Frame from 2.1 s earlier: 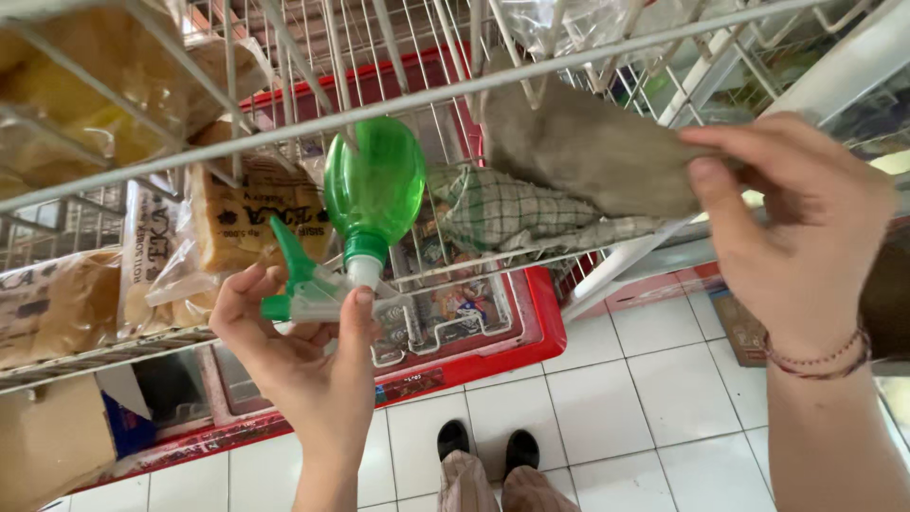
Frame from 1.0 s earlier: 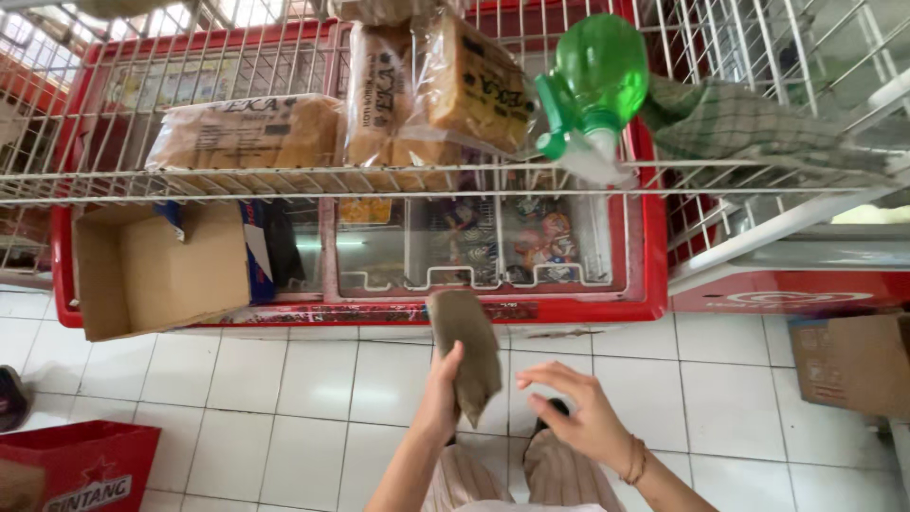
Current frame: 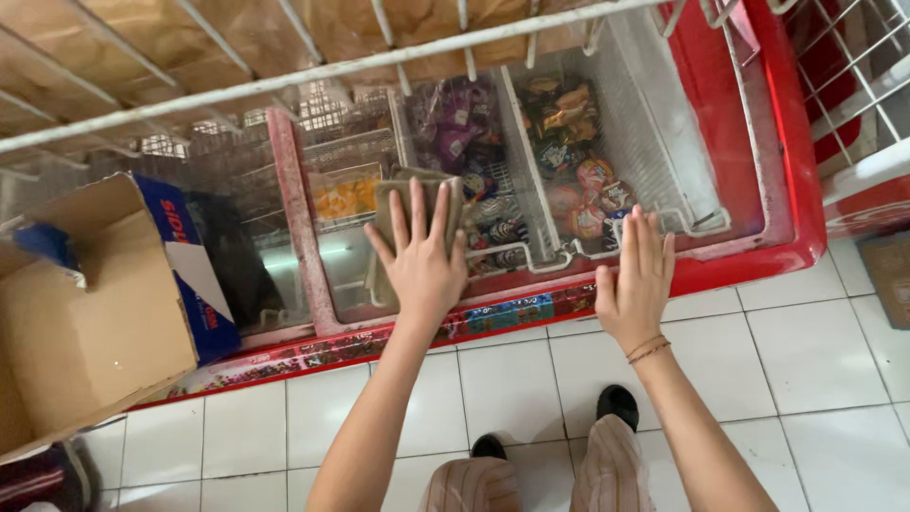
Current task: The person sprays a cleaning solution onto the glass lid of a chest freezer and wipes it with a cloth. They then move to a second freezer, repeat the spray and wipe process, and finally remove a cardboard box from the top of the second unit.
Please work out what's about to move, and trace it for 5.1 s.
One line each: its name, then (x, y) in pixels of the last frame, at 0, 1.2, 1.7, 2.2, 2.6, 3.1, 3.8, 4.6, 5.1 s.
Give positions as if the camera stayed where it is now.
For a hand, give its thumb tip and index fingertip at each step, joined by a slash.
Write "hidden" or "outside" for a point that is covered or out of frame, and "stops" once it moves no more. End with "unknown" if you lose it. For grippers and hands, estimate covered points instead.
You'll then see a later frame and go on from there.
olive cleaning cloth: (415, 235) (612, 195) (667, 268) (775, 209) (685, 267) (688, 281) (664, 278) (417, 329) (296, 369)
left hand: (462, 235)/(449, 186) (644, 221)/(660, 168) (698, 311)/(726, 268) (817, 256)/(843, 212) (717, 296)/(731, 248) (683, 312)/(738, 279) (700, 313)/(717, 271) (455, 347)/(432, 305) (318, 397)/(309, 350)
right hand: (600, 266)/(628, 215) (793, 280)/(825, 232) (847, 296)/(859, 242) outside/(909, 278) outside (833, 345)/(826, 289) (680, 354)/(686, 291) (482, 387)/(480, 328) (375, 420)/(373, 366)

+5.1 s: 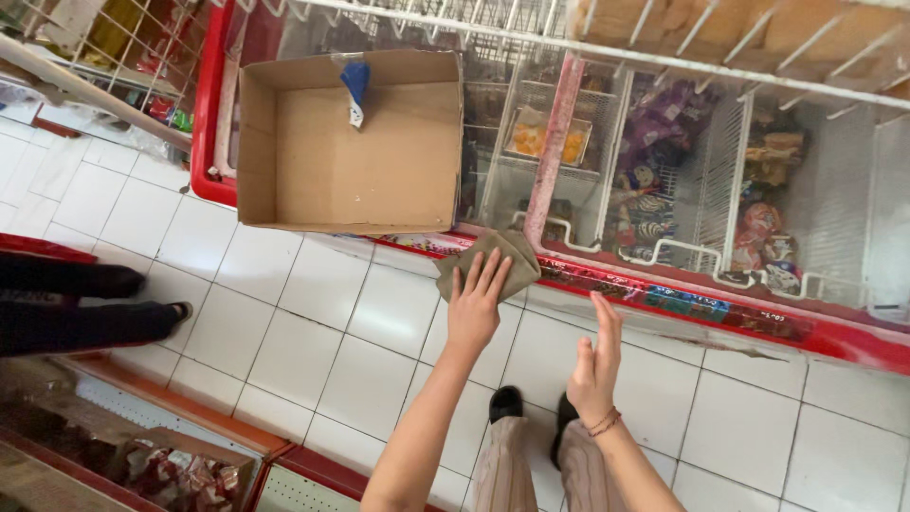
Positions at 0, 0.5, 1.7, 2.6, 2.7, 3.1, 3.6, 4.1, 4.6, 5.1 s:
olive cleaning cloth: (488, 267) (462, 295) (263, 253) (152, 416) (123, 442) (11, 435) outside outside outside outside
open blue cardboard box: (351, 142) (351, 142) (371, 156) (375, 255) (367, 267) (316, 191) (297, 17) outside outside outside
left hand: (491, 297)/(509, 258) (464, 298)/(466, 283) (242, 238)/(253, 225) (127, 412)/(118, 364) (97, 447)/(76, 397) outside outside outside (87, 112)/outside (101, 65)/outside
right hand: (586, 335)/(593, 296) (555, 311)/(563, 266) (437, 248)/(445, 233) (495, 395)/(498, 363) (490, 418)/(488, 385) (492, 422)/(488, 377) (503, 291)/(476, 283) (494, 101)/(512, 55) (194, 75)/outside (247, 53)/outside

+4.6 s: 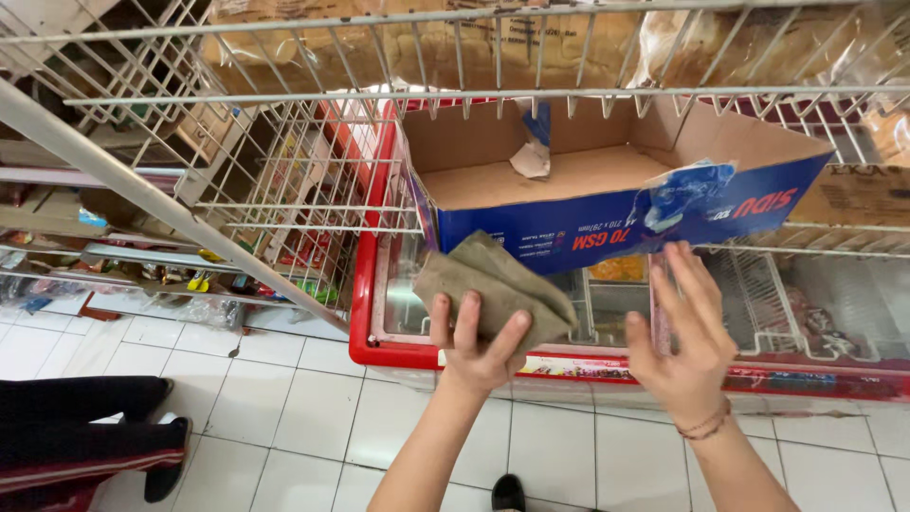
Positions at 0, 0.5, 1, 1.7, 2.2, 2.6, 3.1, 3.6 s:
olive cleaning cloth: (491, 289) (430, 234) (465, 344) (454, 339) (536, 335) (561, 307) (594, 315) (609, 306)
open blue cardboard box: (604, 185) (529, 156) (529, 156) (529, 156) hidden hidden hidden hidden
left hand: (520, 330)/(527, 307) (441, 288)/(440, 237) (490, 361)/(482, 325) (466, 358)/(466, 324) (549, 360)/(558, 327) (575, 335)/(587, 307) (606, 345)/(621, 321) (615, 327)/(639, 302)
right hand: (639, 306)/(658, 263) (585, 274)/(601, 223) (608, 384)/(619, 355) (618, 382)/(624, 357) (639, 333)/(653, 306) (641, 329)/(656, 306) (645, 332)/(662, 307) (647, 335)/(662, 310)

